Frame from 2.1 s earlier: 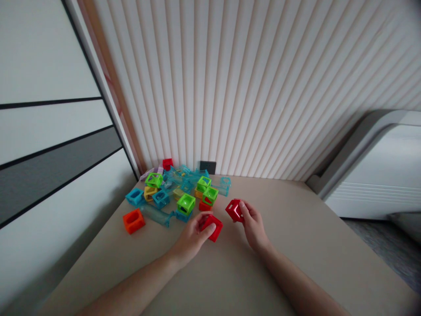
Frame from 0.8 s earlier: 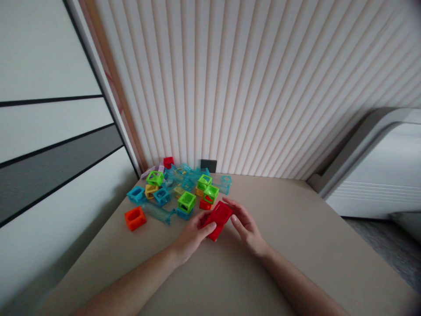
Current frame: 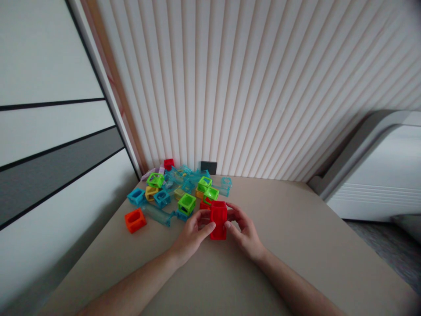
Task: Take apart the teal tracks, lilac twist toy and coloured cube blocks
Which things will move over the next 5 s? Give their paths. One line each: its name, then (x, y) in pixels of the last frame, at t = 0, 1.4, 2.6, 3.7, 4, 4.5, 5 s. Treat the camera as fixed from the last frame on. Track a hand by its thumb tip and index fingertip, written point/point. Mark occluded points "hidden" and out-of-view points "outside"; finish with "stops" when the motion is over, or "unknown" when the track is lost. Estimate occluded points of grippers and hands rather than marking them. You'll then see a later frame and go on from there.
red cube block: (218, 230) (212, 220) (217, 223) (209, 245) (208, 244) (209, 236) (209, 234)
red cube block: (218, 212) (225, 216) (230, 222) (222, 244) (221, 243) (220, 236) (221, 234)
red cube block: (169, 164) (169, 164) (169, 164) (173, 163) (175, 161) (175, 155) (177, 155)
left hand: (215, 223)/(214, 213) (217, 229)/(212, 210) (211, 233)/(212, 205) (177, 161)/(167, 157) (177, 159)/(172, 155) (176, 153)/(170, 148) unknown
right hand: (226, 222)/(224, 204) (225, 228)/(221, 209) (229, 236)/(224, 222) (223, 264)/(215, 233) (222, 262)/(214, 233) (222, 254)/(215, 229) (223, 252)/(216, 227)

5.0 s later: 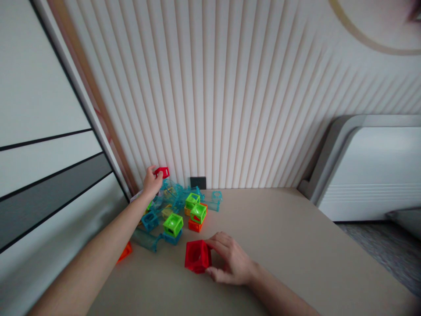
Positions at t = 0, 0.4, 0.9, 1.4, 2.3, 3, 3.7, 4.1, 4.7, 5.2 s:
red cube block: (193, 255) (192, 257) (192, 258) (192, 259) (217, 228) (207, 238) (206, 253) (206, 252) (205, 252) (209, 251)
red cube block: (206, 255) (205, 256) (205, 257) (206, 258) (222, 248) (211, 258) (204, 274) (204, 273) (204, 271) (207, 268)
red cube block: (164, 174) (166, 174) (167, 175) (172, 185) (187, 218) (200, 218) (207, 230) stops
right hand: (207, 275)/(201, 247) (206, 277)/(200, 247) (206, 277)/(199, 248) (205, 277)/(199, 249) (227, 236)/(217, 227) (215, 243)/(206, 235) (211, 243)/(208, 236) (210, 240)/(206, 233) (212, 239)/(208, 230) (221, 238)/(212, 227)

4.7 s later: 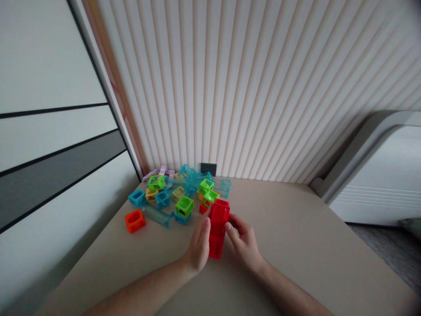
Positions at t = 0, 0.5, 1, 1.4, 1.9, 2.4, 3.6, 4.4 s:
red cube block: (217, 233) (222, 233) (218, 233) (217, 235) (218, 236) (225, 225) (221, 216) (228, 211)
red cube block: (216, 250) (220, 248) (214, 251) (214, 253) (215, 255) (223, 241) (221, 233) (231, 224)
red cube block: (220, 212) (224, 213) (221, 212) (221, 213) (221, 213) (228, 205) (219, 198) (226, 195)
left hand: (209, 217)/(217, 206) (221, 221)/(227, 211) (210, 211)/(226, 214) (210, 211)/(228, 213) (213, 214)/(229, 215) (224, 224)/(228, 211) (220, 220)/(219, 208) (224, 223)/(221, 203)
right hand: (225, 223)/(220, 214) (234, 223)/(224, 212) (228, 223)/(220, 211) (227, 222)/(217, 221) (227, 225)/(219, 219) (233, 214)/(227, 211) (220, 231)/(224, 205) (223, 225)/(230, 200)

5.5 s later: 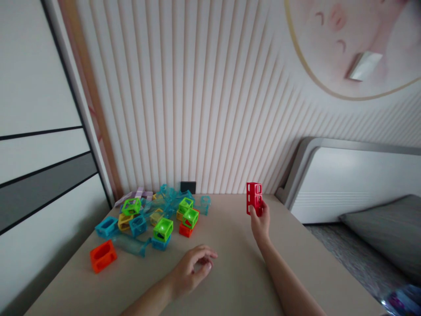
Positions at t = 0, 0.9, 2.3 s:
red cube block: (254, 199) (255, 199) (269, 190)
red cube block: (255, 210) (256, 206) (266, 196)
red cube block: (254, 188) (255, 191) (271, 183)
left hand: (212, 264)/(219, 259) (210, 266)/(214, 269) unknown
right hand: (252, 205)/(258, 199) (252, 205)/(258, 200) (261, 195)/(271, 192)

